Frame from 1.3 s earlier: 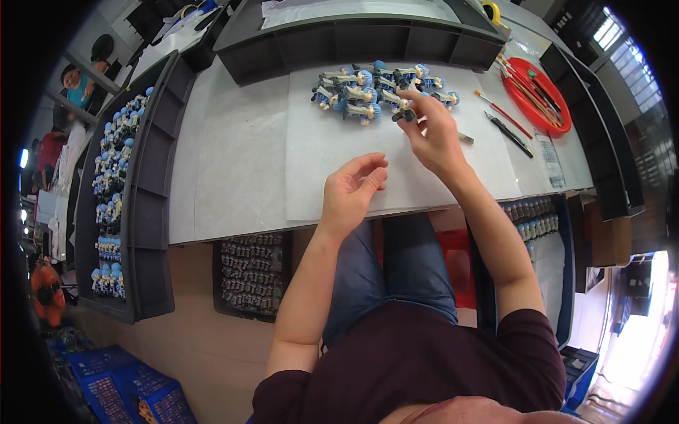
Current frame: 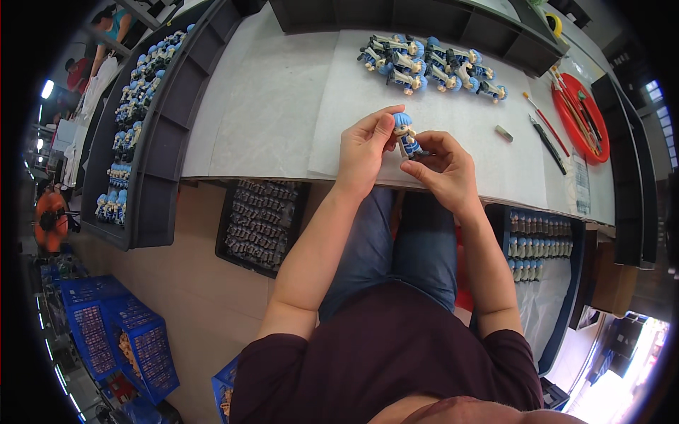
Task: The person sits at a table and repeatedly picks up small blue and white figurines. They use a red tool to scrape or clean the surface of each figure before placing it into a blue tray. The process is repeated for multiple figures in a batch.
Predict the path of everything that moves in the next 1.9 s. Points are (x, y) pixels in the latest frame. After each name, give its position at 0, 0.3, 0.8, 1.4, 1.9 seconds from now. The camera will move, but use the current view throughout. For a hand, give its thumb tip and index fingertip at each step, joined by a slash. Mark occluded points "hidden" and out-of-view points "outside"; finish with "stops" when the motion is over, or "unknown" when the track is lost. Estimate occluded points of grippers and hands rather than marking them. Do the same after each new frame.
small blue and white figurine: (406, 137) (409, 134) (411, 132) (425, 136) (218, 53)
left hand: (389, 114)/(402, 109) (389, 110)/(404, 109) (390, 114)/(402, 108) (410, 125)/(410, 109) (196, 39)/(196, 33)
right hand: (404, 164)/(415, 139) (407, 160)/(419, 133) (413, 156)/(427, 125) (422, 157)/(434, 129) (435, 146)/(438, 127)

